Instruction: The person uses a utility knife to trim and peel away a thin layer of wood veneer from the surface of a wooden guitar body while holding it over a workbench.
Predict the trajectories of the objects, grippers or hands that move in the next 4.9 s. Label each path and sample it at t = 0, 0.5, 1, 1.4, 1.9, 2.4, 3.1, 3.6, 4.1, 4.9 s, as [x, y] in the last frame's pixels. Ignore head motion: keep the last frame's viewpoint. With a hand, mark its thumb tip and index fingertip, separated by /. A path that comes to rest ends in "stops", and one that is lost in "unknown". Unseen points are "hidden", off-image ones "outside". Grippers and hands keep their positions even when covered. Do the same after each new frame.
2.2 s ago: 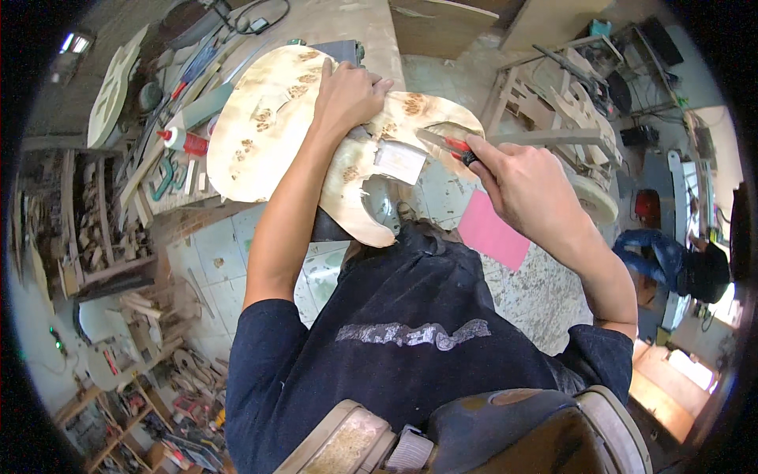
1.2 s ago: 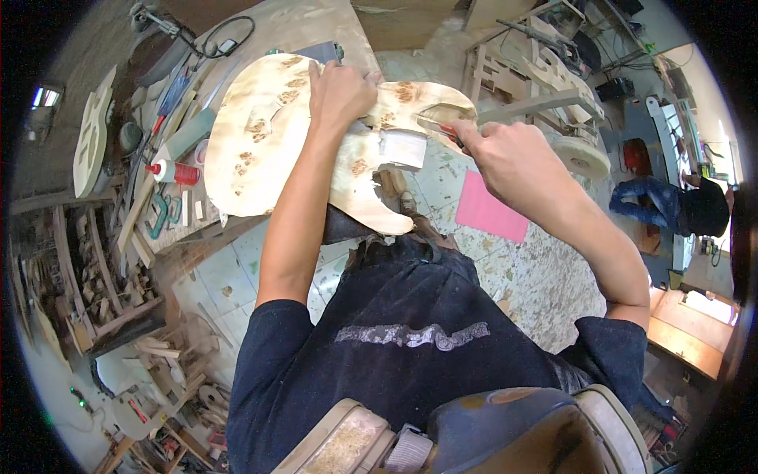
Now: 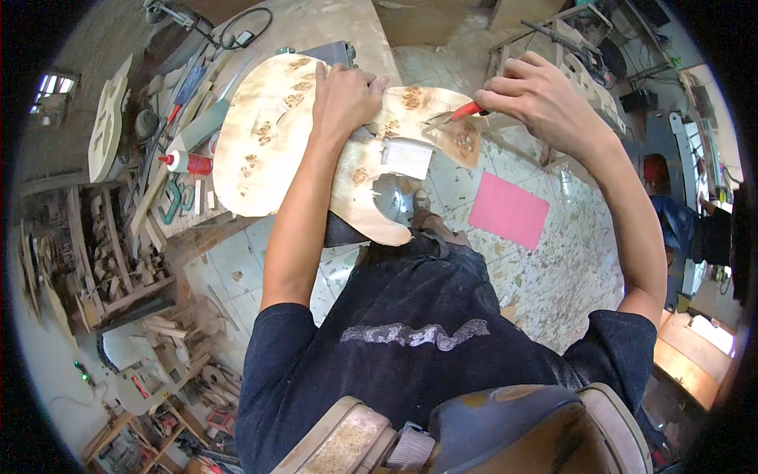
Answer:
red utility knife: [467, 110] [460, 102] [453, 104] [443, 97] [457, 94] [451, 91] [453, 93] [475, 105] [499, 139] [470, 179]
left hand: [384, 78]/[373, 83] [382, 82]/[370, 85] [380, 82]/[369, 85] [379, 84]/[369, 86] [384, 79]/[371, 86] [383, 82]/[372, 87] [385, 82]/[372, 89] [387, 79]/[375, 87] [386, 81]/[373, 88] [401, 99]/[395, 89]
right hand: [507, 106]/[486, 97] [495, 90]/[477, 84] [485, 93]/[474, 85] [471, 82]/[461, 76] [490, 78]/[468, 72] [480, 72]/[458, 67] [479, 73]/[461, 69] [507, 93]/[489, 87] [527, 147]/[533, 139] [475, 205]/[480, 173]

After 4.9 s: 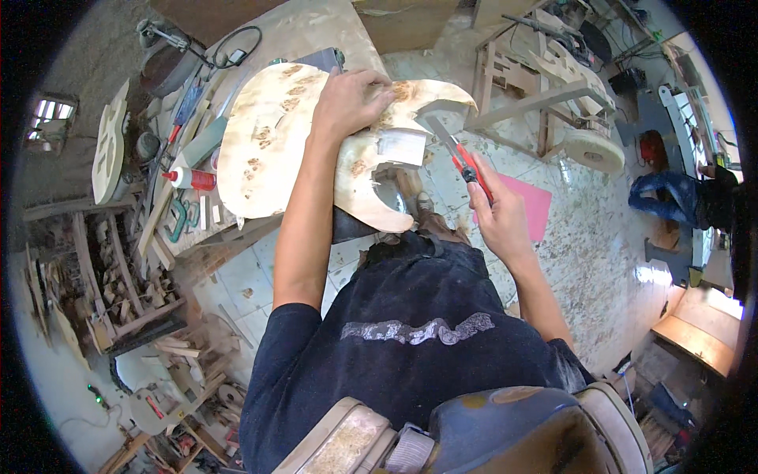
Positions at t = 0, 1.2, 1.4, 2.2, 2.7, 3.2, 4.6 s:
red utility knife: [465, 162] [493, 166] [492, 167] [459, 113] [457, 112] [450, 108] [458, 160]
left hand: [392, 95]/[385, 87] [343, 92]/[337, 79] [230, 150]/[216, 149] [233, 191]/[225, 189] [232, 192]/[223, 189] [231, 194]/[224, 190] [224, 201]/[217, 193]
right hand: [473, 187]/[475, 156] [495, 189]/[495, 170] [485, 186]/[488, 176] [435, 128]/[434, 128] [436, 127]/[431, 125] [429, 124]/[427, 124] [468, 164]/[455, 158]

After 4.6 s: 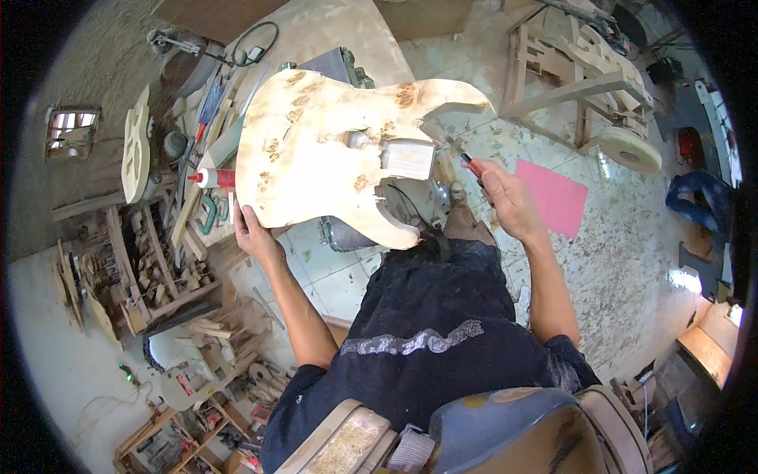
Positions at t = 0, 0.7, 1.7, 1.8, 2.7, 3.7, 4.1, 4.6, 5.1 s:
pale burl-veneered guitar body: [335, 152] [328, 159] [327, 159] [326, 160] [325, 160] [321, 159] [323, 157] [325, 153] [326, 152]
red utility knife: [473, 167] [450, 161] [447, 151] [439, 159] [459, 157] [451, 162] [458, 150] [432, 150] [438, 140]
right hand: [481, 173]/[471, 164] [455, 165]/[447, 163] [456, 143]/[447, 169] [444, 141]/[443, 171] [456, 143]/[464, 173] [440, 147]/[461, 173] [457, 137]/[458, 160] [435, 140]/[436, 164] [448, 135]/[451, 157]

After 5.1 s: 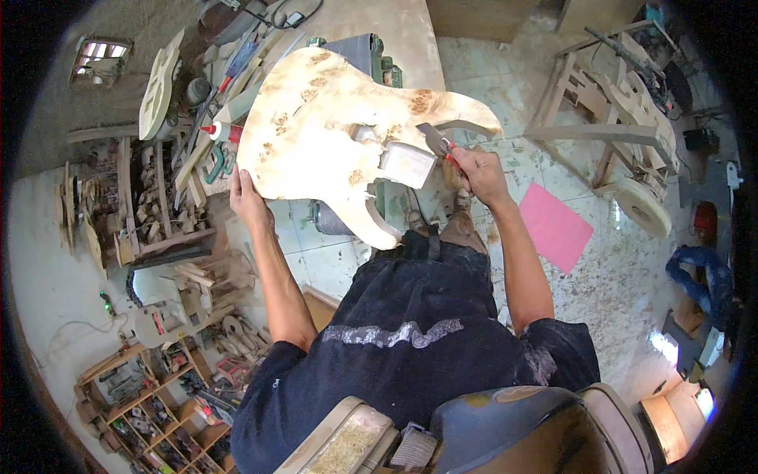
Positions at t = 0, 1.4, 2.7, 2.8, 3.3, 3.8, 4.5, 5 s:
pale burl-veneered guitar body: [338, 133] [337, 129] [346, 150] [345, 148] [344, 147] [346, 150] [351, 144] [355, 143]
red utility knife: [448, 149] [497, 168] [452, 234] [451, 232] [450, 231] [454, 241] [458, 203] [452, 198]
left hand: [244, 171]/[241, 163] [277, 174]/[280, 162] [383, 134]/[389, 96] [387, 132]/[397, 95] [391, 128]/[405, 95] [357, 121]/[354, 85] [303, 177]/[322, 172] [302, 131]/[310, 136]
right hand: [458, 147]/[456, 169] [483, 175]/[486, 172] [440, 249]/[446, 232] [439, 250]/[445, 232] [437, 251]/[445, 229] [453, 239]/[445, 227] [445, 221]/[449, 201] [442, 214]/[443, 207]

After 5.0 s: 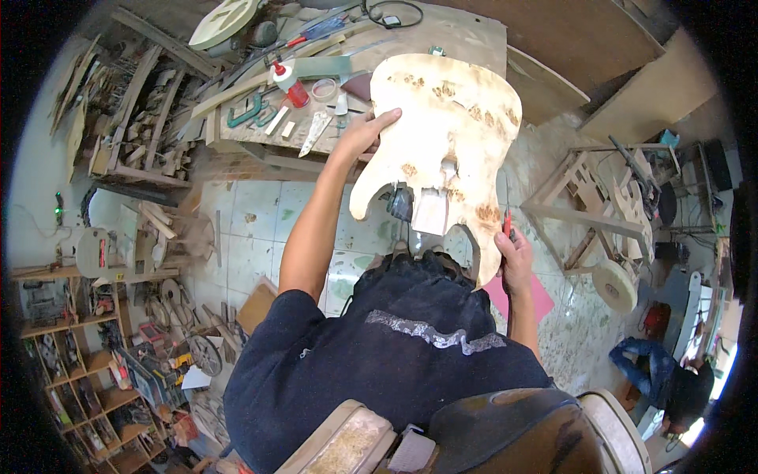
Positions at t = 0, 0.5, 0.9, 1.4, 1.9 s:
red utility knife: [507, 224] [498, 220] [496, 220] [504, 220] [527, 225]
left hand: [398, 114]/[387, 123] [397, 136]/[389, 133] [389, 142]/[387, 137] [391, 147]/[392, 133] [406, 144]/[407, 135]
right hand: [498, 233]/[493, 230] [489, 234]/[488, 225] [486, 236]/[484, 225] [491, 237]/[489, 224] [519, 229]/[509, 222]

